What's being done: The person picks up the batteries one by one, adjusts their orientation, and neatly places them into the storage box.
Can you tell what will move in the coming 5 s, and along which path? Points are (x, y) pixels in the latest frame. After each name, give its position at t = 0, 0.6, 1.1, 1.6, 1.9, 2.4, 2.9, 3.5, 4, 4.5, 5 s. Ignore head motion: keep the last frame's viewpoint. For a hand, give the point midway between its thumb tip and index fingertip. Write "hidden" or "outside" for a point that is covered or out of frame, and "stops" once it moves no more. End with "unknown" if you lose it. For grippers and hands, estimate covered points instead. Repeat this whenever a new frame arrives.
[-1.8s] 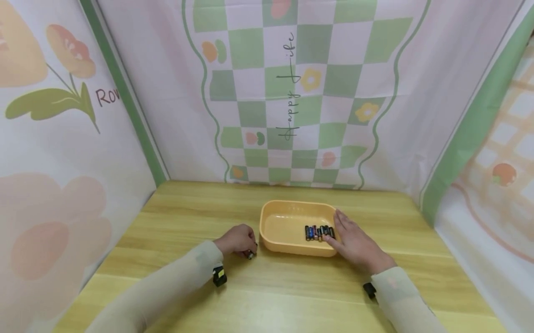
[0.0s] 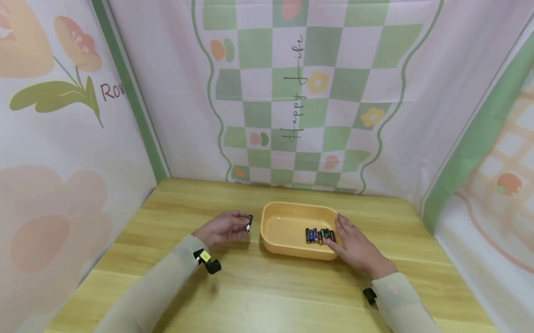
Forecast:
black and gold battery: (249, 223) (254, 215) (267, 211) (278, 207) (280, 209) (286, 209) (291, 210) (295, 212) (299, 220) (301, 227) (301, 233)
left hand: (261, 220) (266, 212) (279, 207) (290, 204) (293, 205) (298, 205) (303, 207) (307, 210) (312, 218) (313, 225) (313, 231)

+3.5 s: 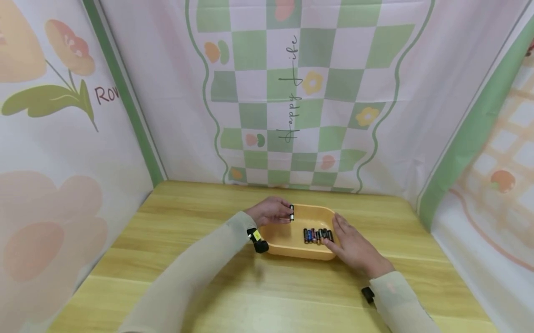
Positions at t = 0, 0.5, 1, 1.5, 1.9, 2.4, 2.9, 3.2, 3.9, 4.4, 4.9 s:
black and gold battery: (292, 213) (297, 220) (298, 228) (298, 234) (299, 234) (304, 236) stops
left hand: (304, 210) (309, 218) (310, 225) (310, 231) (312, 232) (315, 237) stops

